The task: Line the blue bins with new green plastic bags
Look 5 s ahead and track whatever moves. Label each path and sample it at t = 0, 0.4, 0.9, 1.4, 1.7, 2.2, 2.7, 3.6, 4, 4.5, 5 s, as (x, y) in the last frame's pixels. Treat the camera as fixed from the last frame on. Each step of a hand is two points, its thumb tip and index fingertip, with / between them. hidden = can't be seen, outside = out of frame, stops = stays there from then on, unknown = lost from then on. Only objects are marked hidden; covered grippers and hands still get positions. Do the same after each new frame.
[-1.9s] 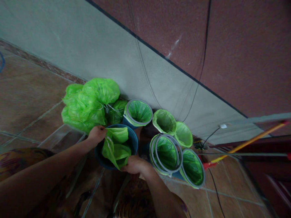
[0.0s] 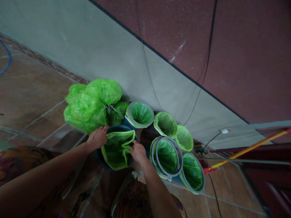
green plastic bag: (118, 149) (118, 150) (120, 149) (119, 153) (118, 157) (121, 151) (120, 160) (120, 155) (119, 156) (126, 150) (122, 158)
left hand: (106, 136)/(107, 127) (107, 135)/(107, 137) (106, 133)/(107, 135) (117, 137)/(117, 139) (120, 142)/(120, 144) (106, 132)/(107, 133) (117, 139)/(116, 142) (111, 137)/(113, 139) (114, 140)/(115, 142) (110, 136)/(112, 137) unknown
right hand: (130, 149)/(131, 143) (131, 151)/(128, 149) (135, 158)/(134, 157) (131, 142)/(132, 132) (124, 142)/(121, 142) (141, 137)/(138, 138) (122, 146)/(123, 137) (128, 145)/(129, 130) (124, 140)/(123, 143) (139, 136)/(137, 139) (131, 143)/(133, 130)

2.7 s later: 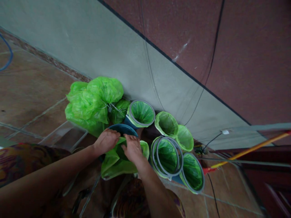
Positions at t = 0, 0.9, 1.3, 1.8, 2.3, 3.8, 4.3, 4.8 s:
green plastic bag: (121, 159) (121, 154) (120, 155) (127, 150) (123, 157) (121, 153) (127, 148) (120, 156)
left hand: (119, 138)/(117, 141) (112, 136)/(114, 137) (115, 139)/(117, 141) (111, 135)/(113, 136) unknown
right hand: (123, 145)/(124, 136) (129, 144)/(131, 130) (126, 139)/(124, 142) (140, 135)/(138, 139) (132, 142)/(134, 129) (133, 143)/(136, 130) (148, 137)/(145, 139) (129, 141)/(133, 130)

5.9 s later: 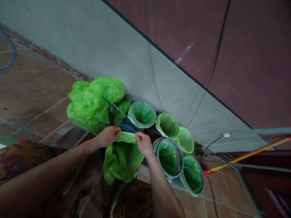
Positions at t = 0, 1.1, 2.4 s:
green plastic bag: (123, 157) (118, 155) (111, 151)
right hand: (135, 135)/(132, 138) (131, 146)/(130, 137) (136, 145)/(134, 144)

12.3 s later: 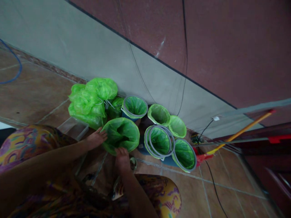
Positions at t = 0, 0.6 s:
left hand: (101, 138)/(107, 138) (105, 154)/(108, 154)
right hand: (118, 156)/(115, 150) (120, 154)/(119, 156)

